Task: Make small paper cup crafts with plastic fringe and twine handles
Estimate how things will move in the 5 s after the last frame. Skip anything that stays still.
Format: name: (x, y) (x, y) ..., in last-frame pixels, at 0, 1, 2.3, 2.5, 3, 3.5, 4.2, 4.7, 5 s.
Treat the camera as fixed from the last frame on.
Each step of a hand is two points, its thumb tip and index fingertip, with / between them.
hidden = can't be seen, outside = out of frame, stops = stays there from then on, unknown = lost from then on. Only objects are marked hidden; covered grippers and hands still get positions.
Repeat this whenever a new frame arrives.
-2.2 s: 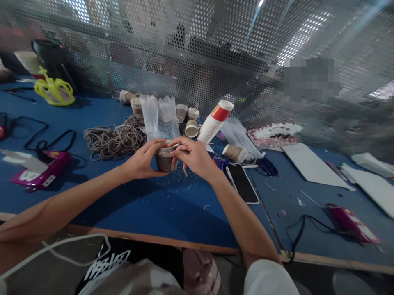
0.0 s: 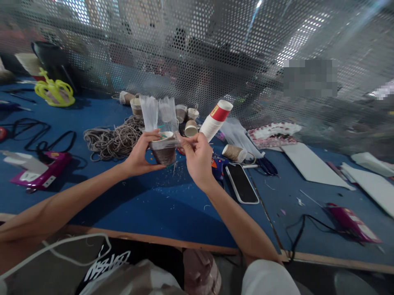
twine-wrapped paper cup: (164, 150) (161, 144) (160, 156) (163, 159) (164, 156) (163, 155) (167, 163) stops
translucent plastic fringe strip: (167, 143) (169, 146) (163, 154) (165, 154) (158, 147) (154, 139) (161, 149) stops
blue hot glue gun: (218, 167) (218, 167) (218, 167) (218, 167) (216, 159) (217, 154) (196, 155) stops
left hand: (166, 166)/(162, 141) (164, 153)/(161, 126) (166, 162)/(168, 149) (167, 163)/(166, 151) (162, 153)/(160, 145) (155, 148)/(160, 141) (161, 158)/(164, 149) stops
right hand: (178, 135)/(187, 144) (174, 138)/(180, 145) (169, 143)/(170, 149) (171, 141)/(170, 144) (212, 154)/(224, 160) (213, 158)/(217, 165) (191, 163)/(203, 165) (192, 165)/(201, 163) (194, 166)/(203, 166)

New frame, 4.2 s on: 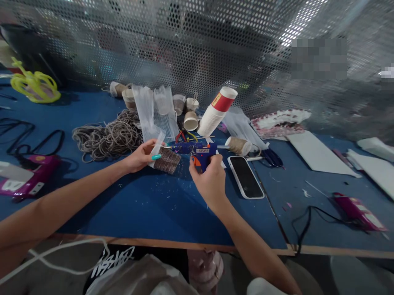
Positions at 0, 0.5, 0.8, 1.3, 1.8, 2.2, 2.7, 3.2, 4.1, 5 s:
translucent plastic fringe strip: (158, 146) (157, 146) (157, 146) (158, 146) (158, 147) (158, 147) (158, 149) (159, 150) (159, 150) (160, 154)
blue hot glue gun: (197, 151) (196, 152) (198, 151) (199, 151) (195, 152) (198, 152) (194, 152) (193, 154) (220, 156) (225, 164)
left hand: (159, 157)/(162, 146) (159, 157)/(163, 146) (158, 157)/(163, 145) (159, 158)/(163, 144) (160, 158)/(164, 143) (160, 159)/(165, 143) (160, 160)/(165, 143) (160, 162)/(166, 143) (160, 161)/(165, 144) (160, 165)/(166, 147)
right hand: (192, 159)/(205, 161) (193, 162)/(203, 160) (196, 162)/(205, 163) (197, 162)/(204, 162) (194, 163)/(203, 162) (192, 162)/(202, 163) (190, 162)/(201, 163) (192, 163)/(199, 163) (212, 149)/(230, 148) (189, 170)/(192, 163)

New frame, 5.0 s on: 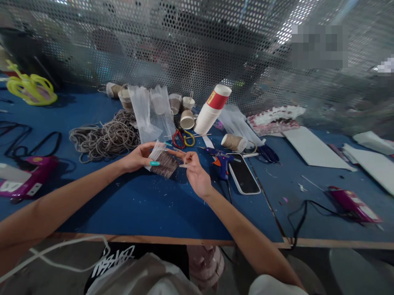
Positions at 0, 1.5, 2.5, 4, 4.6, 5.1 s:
left hand: (157, 163)/(163, 145) (156, 164)/(164, 138) (156, 162)/(162, 131) (156, 167)/(163, 134) stops
right hand: (186, 167)/(188, 160) (171, 176)/(178, 171) (175, 175)/(182, 172) (178, 170)/(182, 169) (174, 179)/(178, 172) (170, 187)/(175, 182)

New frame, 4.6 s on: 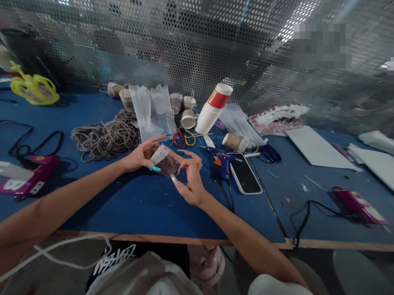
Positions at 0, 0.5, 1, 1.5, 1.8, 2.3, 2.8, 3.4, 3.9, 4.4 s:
twine-wrapped paper cup: (167, 161) (166, 160) (164, 161) (159, 165) (161, 169) (160, 169) (161, 169) (162, 168) (164, 158) (157, 146)
translucent plastic fringe strip: (159, 154) (159, 155) (160, 154) (165, 163) (166, 165) (164, 171) (165, 168) (162, 164) (159, 154) (157, 149)
blue hot glue gun: (221, 159) (221, 159) (221, 159) (221, 159) (221, 159) (221, 159) (221, 159) (221, 159) (218, 156) (216, 153)
left hand: (157, 167)/(166, 135) (158, 166)/(166, 136) (160, 166)/(166, 146) (165, 178)/(170, 155) (166, 181)/(173, 158) (165, 183)/(172, 149) (164, 178)/(172, 151) (162, 174)/(170, 155) (159, 162)/(162, 143) (157, 157)/(154, 135)
right hand: (174, 179)/(178, 172) (171, 186)/(175, 181) (178, 170)/(188, 164) (163, 162)/(174, 169) (166, 163)/(178, 168) (166, 164)/(178, 170) (163, 167)/(175, 171) (164, 161)/(174, 171) (204, 136)/(213, 139) (207, 156)/(216, 165)

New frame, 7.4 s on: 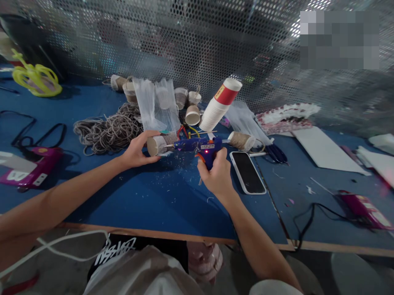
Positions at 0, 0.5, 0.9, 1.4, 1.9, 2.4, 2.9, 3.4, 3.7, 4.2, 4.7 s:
twine-wrapped paper cup: (160, 145) (160, 148) (160, 147) (159, 146) (160, 148) (160, 147) (164, 147) (164, 146) (167, 153) stops
blue hot glue gun: (203, 147) (192, 149) (192, 149) (190, 149) (193, 148) (190, 148) (203, 141) (212, 154) stops
left hand: (161, 156)/(160, 134) (160, 159)/(163, 138) (159, 159)/(163, 137) (159, 158)/(163, 136) (159, 159)/(164, 137) (159, 159)/(163, 137) (159, 157)/(163, 136) (159, 150)/(161, 135) (163, 153)/(163, 144) stops
right hand: (199, 160)/(212, 156) (189, 162)/(201, 158) (188, 162)/(200, 158) (186, 162)/(198, 159) (186, 160)/(198, 157) (185, 161)/(197, 158) (192, 149)/(208, 151) (201, 149)/(215, 146) (178, 168)/(179, 165) (177, 170)/(181, 162) (178, 168)/(183, 158)

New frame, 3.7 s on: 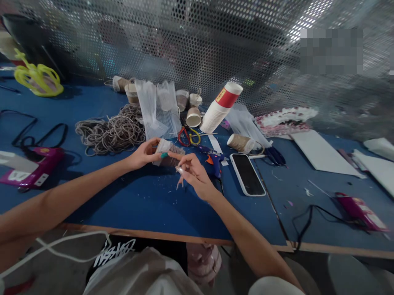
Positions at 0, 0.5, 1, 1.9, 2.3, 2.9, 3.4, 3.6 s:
left hand: (165, 154)/(164, 145) (164, 159)/(166, 145) (164, 160)/(167, 144) (164, 162)/(166, 146) stops
right hand: (180, 170)/(181, 167) (179, 172)/(183, 163) (180, 170)/(185, 160) (181, 170)/(182, 163) (183, 167)/(184, 158) (187, 168)/(188, 162) (182, 168)/(187, 156) (194, 162)/(198, 152)

